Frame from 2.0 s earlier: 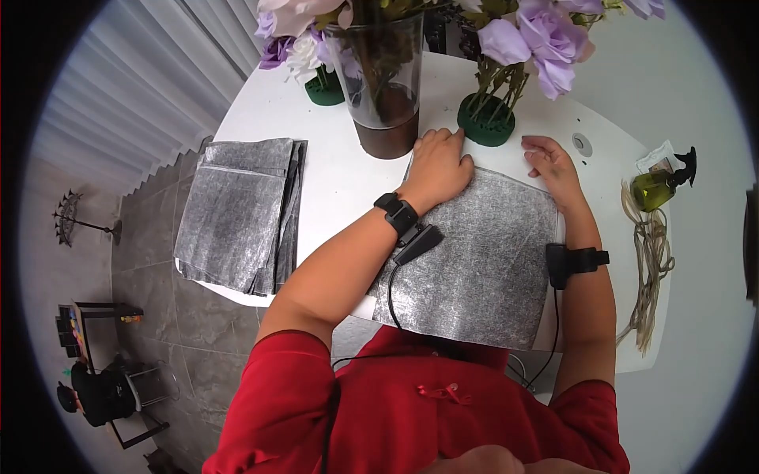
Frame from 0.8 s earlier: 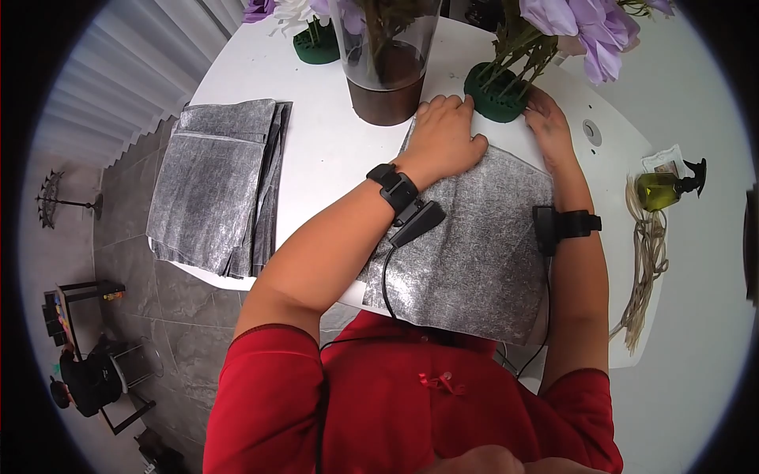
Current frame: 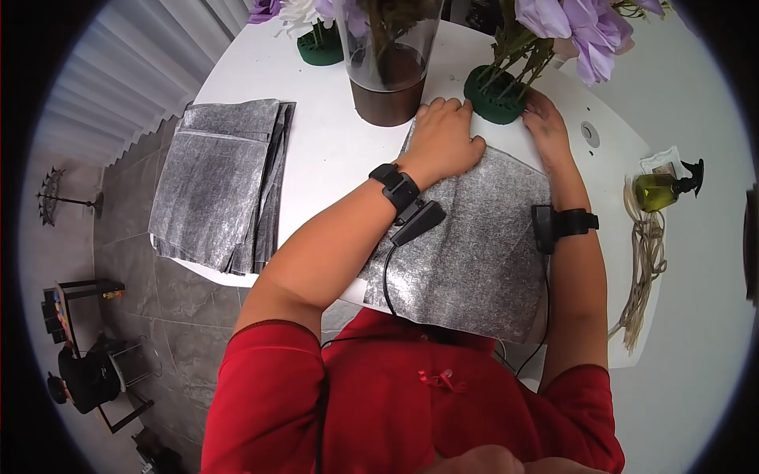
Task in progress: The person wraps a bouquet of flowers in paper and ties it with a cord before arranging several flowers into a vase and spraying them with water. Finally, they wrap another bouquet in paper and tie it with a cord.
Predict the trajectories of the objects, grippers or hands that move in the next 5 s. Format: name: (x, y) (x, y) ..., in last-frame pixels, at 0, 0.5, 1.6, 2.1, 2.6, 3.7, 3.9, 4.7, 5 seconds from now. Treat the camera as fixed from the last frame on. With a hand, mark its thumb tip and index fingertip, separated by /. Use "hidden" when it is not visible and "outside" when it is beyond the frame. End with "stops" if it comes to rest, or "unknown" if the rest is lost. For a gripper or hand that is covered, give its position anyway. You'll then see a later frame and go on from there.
left hand: (475, 138)/(466, 103) (470, 134)/(464, 103) (473, 136)/(465, 87) stops

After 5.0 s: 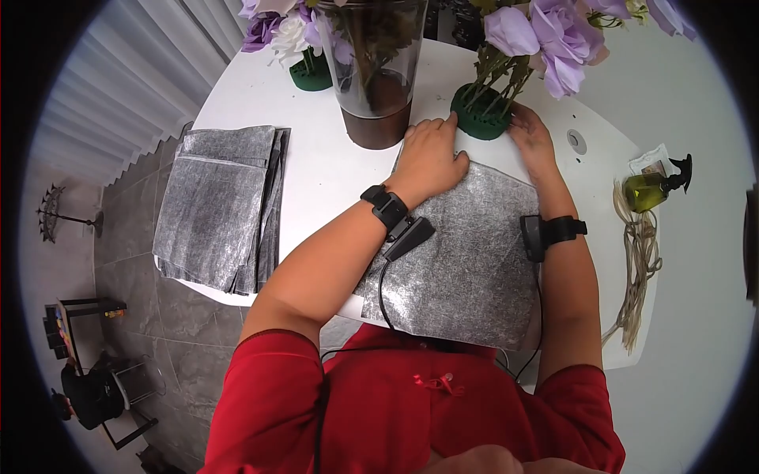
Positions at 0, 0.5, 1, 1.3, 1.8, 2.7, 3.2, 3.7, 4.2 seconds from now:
small bunch of lilac and pink flowers: (524, 31) (524, 32) (524, 32) (525, 32) (526, 30) (555, 37) (557, 39) (565, 45) (574, 48)
left hand: (461, 154)/(450, 112) (462, 154)/(449, 108) (464, 149)/(447, 100) (466, 154)/(454, 104) (466, 153)/(458, 103) (475, 163)/(490, 125) (469, 152)/(484, 129) (471, 158)/(478, 124) (472, 159)/(483, 128)
right hand: (510, 129)/(507, 101) (510, 128)/(507, 101) (510, 128)/(508, 101) (510, 127)/(508, 101) (510, 126)/(510, 101) (505, 119)/(506, 114) (509, 120)/(513, 111) (502, 124)/(507, 118) (505, 124)/(508, 119)

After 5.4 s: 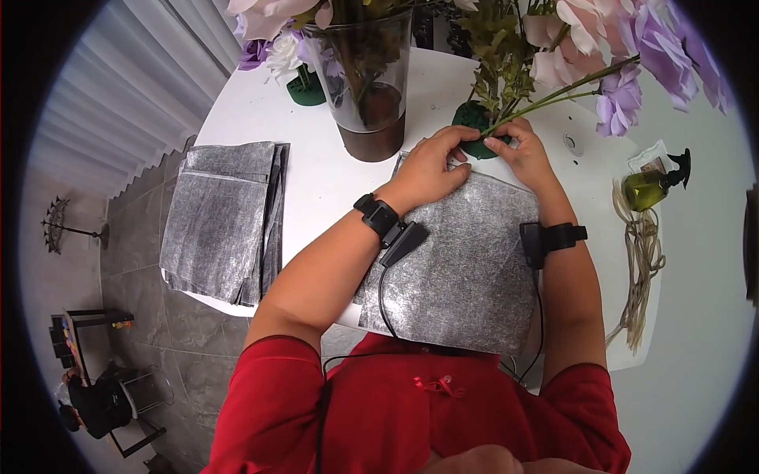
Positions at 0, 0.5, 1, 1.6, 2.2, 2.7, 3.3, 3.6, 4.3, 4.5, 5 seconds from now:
left hand: (466, 169)/(473, 136) (465, 167)/(473, 138) (466, 168)/(475, 136) (467, 170)/(481, 138) (462, 164)/(476, 135) (466, 172)/(481, 140) (467, 171)/(479, 141) (467, 172)/(479, 140) (467, 178)/(489, 144) stops
right hand: (486, 143)/(494, 139) (486, 141)/(494, 139) (485, 143)/(494, 140) (484, 143)/(491, 135) (481, 143)/(489, 136) (490, 146)/(489, 137) (488, 146)/(493, 136) (497, 139)/(500, 129) (501, 128)/(505, 122) (502, 126)/(505, 121) (525, 110)/(522, 110)

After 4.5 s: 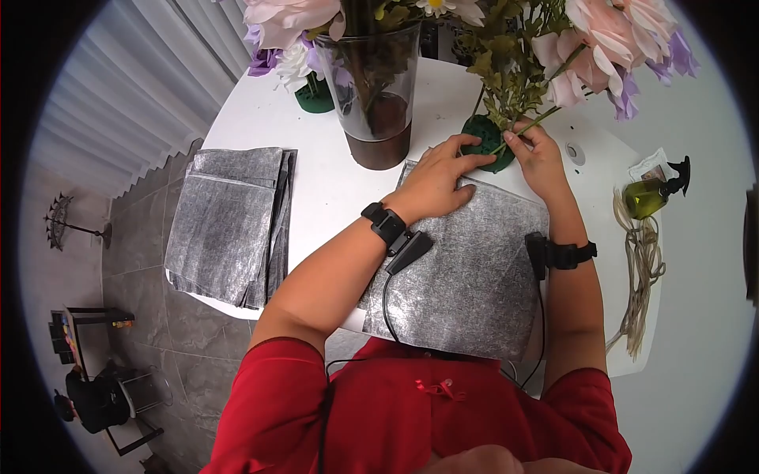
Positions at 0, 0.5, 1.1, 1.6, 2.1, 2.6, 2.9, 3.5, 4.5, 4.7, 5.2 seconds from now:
small bunch of lilac and pink flowers: (553, 57) (555, 55) (538, 54) (546, 55) (588, 70) (539, 39) (511, 41) (551, 47) (651, 72) (628, 50) (575, 50)
right hand: (505, 137)/(508, 131) (527, 121)/(525, 121) (530, 114)/(522, 112) (514, 122)/(510, 122) (553, 115)/(549, 113) (498, 131)/(539, 111) (495, 134)/(526, 122) (513, 122)/(515, 116) (577, 109)/(571, 109) (577, 110)/(571, 108) (539, 119)/(539, 128)

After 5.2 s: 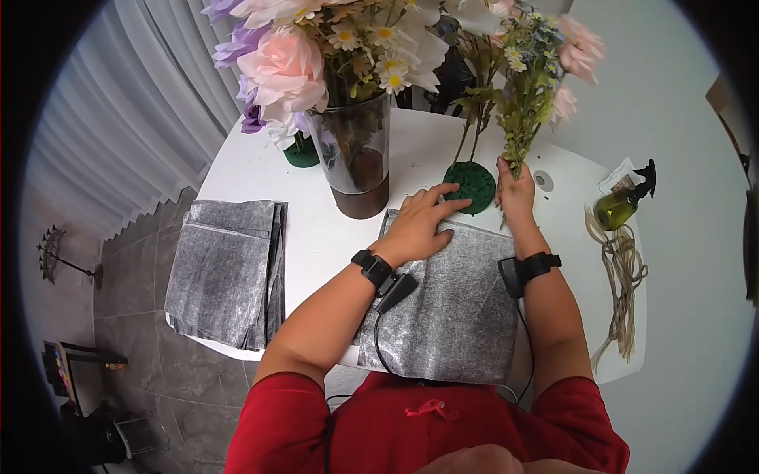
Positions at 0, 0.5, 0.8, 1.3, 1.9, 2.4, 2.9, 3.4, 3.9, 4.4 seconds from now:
small bunch of lilac and pink flowers: (530, 85) (523, 76) (491, 71) (522, 75) (512, 83) (594, 79) (552, 164) (557, 179) (567, 198) (571, 198)
right hand: (502, 156)/(503, 164) (492, 142)/(488, 133) (467, 142)/(464, 135) (471, 139)/(469, 129) (457, 146)/(454, 138) (536, 117)/(522, 117) (541, 225)/(542, 238) (558, 238)/(562, 245) (573, 245)/(594, 222) (491, 204)/(496, 188)

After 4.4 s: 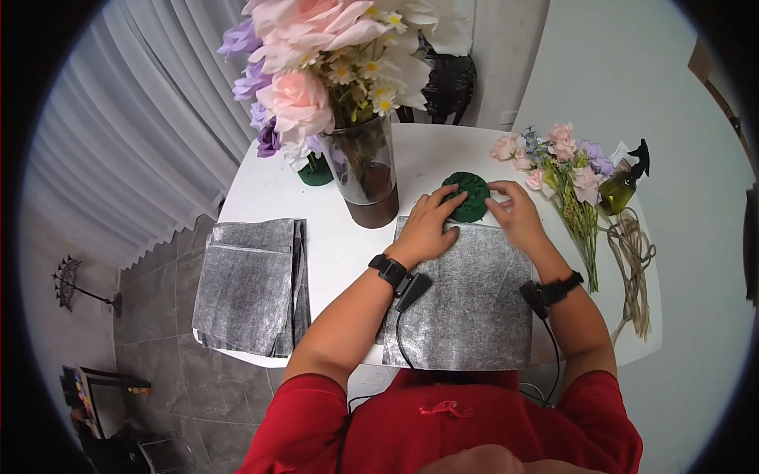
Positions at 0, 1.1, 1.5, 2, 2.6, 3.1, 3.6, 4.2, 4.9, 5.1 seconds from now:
round green flower holder: (465, 197) (421, 153) stops
large bouquet of roses and daisies: (350, 71) (350, 71) (350, 71) (350, 71) (322, 40) outside (579, 150) (579, 172) (588, 176) (588, 176)
long pink rose stem: (302, 89) (302, 89) (302, 89) (302, 89) (302, 89) (302, 89) (302, 89) (302, 89) (352, 8) (576, 13)
left hand: (453, 230)/(463, 194) (463, 190)/(458, 157) (371, 175)/(355, 173) (376, 128)/(347, 97) (373, 130)/(316, 97) stops
right hand: (493, 201)/(496, 186) (488, 194)/(487, 190) (488, 198)/(485, 193) (472, 165)/(474, 138) (316, 98)/(329, 62) unknown

